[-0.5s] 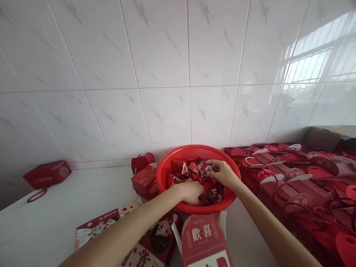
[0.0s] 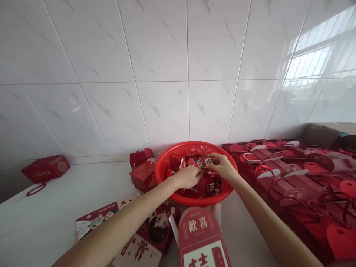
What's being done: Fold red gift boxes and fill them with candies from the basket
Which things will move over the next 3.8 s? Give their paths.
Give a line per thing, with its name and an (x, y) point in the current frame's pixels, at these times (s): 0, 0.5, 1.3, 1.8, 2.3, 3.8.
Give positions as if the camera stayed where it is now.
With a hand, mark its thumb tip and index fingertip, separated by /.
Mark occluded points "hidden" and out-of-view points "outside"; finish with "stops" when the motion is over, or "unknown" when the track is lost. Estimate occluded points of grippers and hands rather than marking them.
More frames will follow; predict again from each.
left hand: (201, 174)/(199, 179) (193, 161)/(195, 165) (203, 157)/(209, 155) (192, 160)/(204, 154) (193, 158)/(193, 164) (193, 157)/(194, 159)
right hand: (206, 164)/(204, 158) (206, 160)/(206, 158) (209, 154)/(204, 158) (210, 153)/(212, 152) unknown

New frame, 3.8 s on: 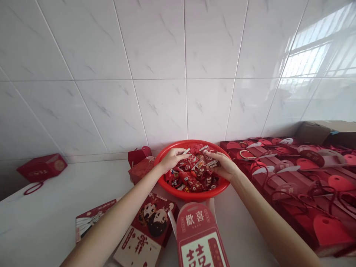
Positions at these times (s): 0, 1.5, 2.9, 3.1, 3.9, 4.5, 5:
bunch of red candy packets: (210, 158) (209, 157) (219, 152) (219, 151) (214, 154) (215, 160) (217, 159)
left hand: (191, 155)/(191, 157) (193, 175)/(196, 161) (177, 165)/(185, 164) (182, 167)/(189, 165) (196, 165)/(195, 165) (176, 171)/(182, 175) (189, 166)/(188, 163)
right hand: (204, 152)/(204, 152) (208, 150)/(210, 150) (220, 143)/(220, 143) (221, 143)/(222, 143) (217, 146)/(217, 148) (211, 153)/(211, 155) (217, 149)/(216, 152)

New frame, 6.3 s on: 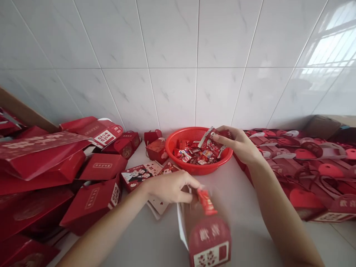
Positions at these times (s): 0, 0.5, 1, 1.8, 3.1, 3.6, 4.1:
red double-happiness gift box: (205, 230) (206, 218) (206, 196) (207, 195) (202, 202) stops
bunch of red candy packets: (212, 142) (210, 145) (208, 160) (207, 194) (207, 194) hidden hidden
small red-orange candy: (206, 201) (208, 213) (208, 213) hidden hidden hidden hidden
left hand: (197, 205)/(203, 210) (205, 230)/(210, 204) (210, 202)/(200, 165) (211, 208)/(200, 158) (196, 174)/(195, 168) (204, 194)/(212, 180) (203, 184)/(207, 175)
right hand: (212, 136)/(212, 137) (209, 143)/(209, 144) (201, 158)/(203, 157) (191, 163)/(193, 166) (216, 204)/(213, 202) (218, 196)/(213, 193) (216, 192)/(216, 185)

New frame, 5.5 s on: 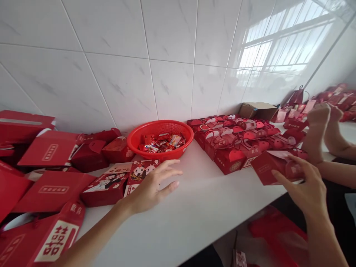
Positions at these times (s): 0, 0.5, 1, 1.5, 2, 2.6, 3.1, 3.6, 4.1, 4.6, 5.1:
red double-happiness gift box: (276, 168) (275, 165) (260, 165) stops
red double-happiness gift box: (55, 191) (55, 191) (55, 191) (55, 191) (65, 195) (127, 149) (190, 182) (193, 181) (185, 177) (177, 179) (176, 178)
left hand: (178, 183)/(183, 176) (162, 168)/(167, 164) (139, 154)/(143, 150) (120, 165)/(117, 162) (84, 167)/(65, 162) (117, 145)/(105, 119) (187, 189)/(198, 184) (192, 193)/(190, 160) (171, 174)/(168, 172) (174, 174)/(181, 172) (161, 172)/(162, 171)
right hand: (272, 168)/(284, 155) (269, 159)/(278, 151) unknown

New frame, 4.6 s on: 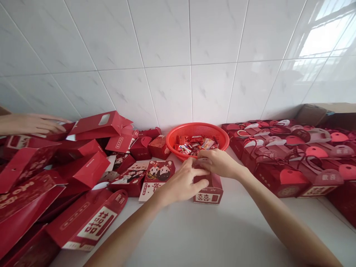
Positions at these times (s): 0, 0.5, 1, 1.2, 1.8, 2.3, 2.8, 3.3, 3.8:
red double-happiness gift box: (208, 185) (206, 183) (205, 183) (205, 185) (199, 186) (198, 184) stops
left hand: (206, 180)/(213, 179) (193, 174)/(193, 173) (210, 190)/(204, 165) (214, 205)/(206, 166) (204, 198)/(191, 166) (194, 173)/(189, 156) (201, 157)/(202, 153) (199, 153)/(199, 147) (202, 137)/(202, 136)
right hand: (203, 162)/(203, 165) (208, 175)/(215, 180) (215, 188)/(217, 178) (215, 196)/(210, 176) (211, 196)/(198, 175) (213, 165)/(205, 157) (203, 129)/(206, 133) (206, 129)/(208, 132) (205, 132)/(206, 130)

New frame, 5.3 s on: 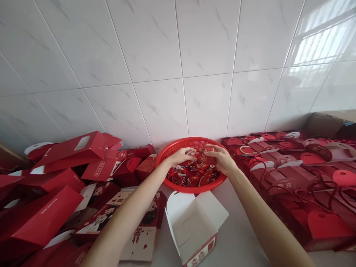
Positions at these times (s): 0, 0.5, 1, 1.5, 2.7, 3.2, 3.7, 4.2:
bunch of red and white candy packets: (207, 156) (204, 155) (205, 151) (210, 151) (207, 151) (193, 162) (184, 191) (183, 181)
small red-orange candy: hidden hidden hidden hidden (192, 156) (193, 216) (176, 242) (176, 242)
left hand: (198, 159)/(198, 152) (199, 163)/(201, 151) (199, 156)/(202, 140) (192, 172)/(198, 171) (194, 160)/(199, 154) (187, 209)/(199, 189) (174, 207)/(182, 195) (176, 183)/(176, 179)
right hand: (204, 152)/(206, 147) (203, 151)/(205, 149) (207, 149)/(210, 147) (210, 147)/(213, 146) (207, 147)/(209, 144) (195, 161)/(192, 153) (184, 194)/(179, 186) (194, 172)/(195, 167)

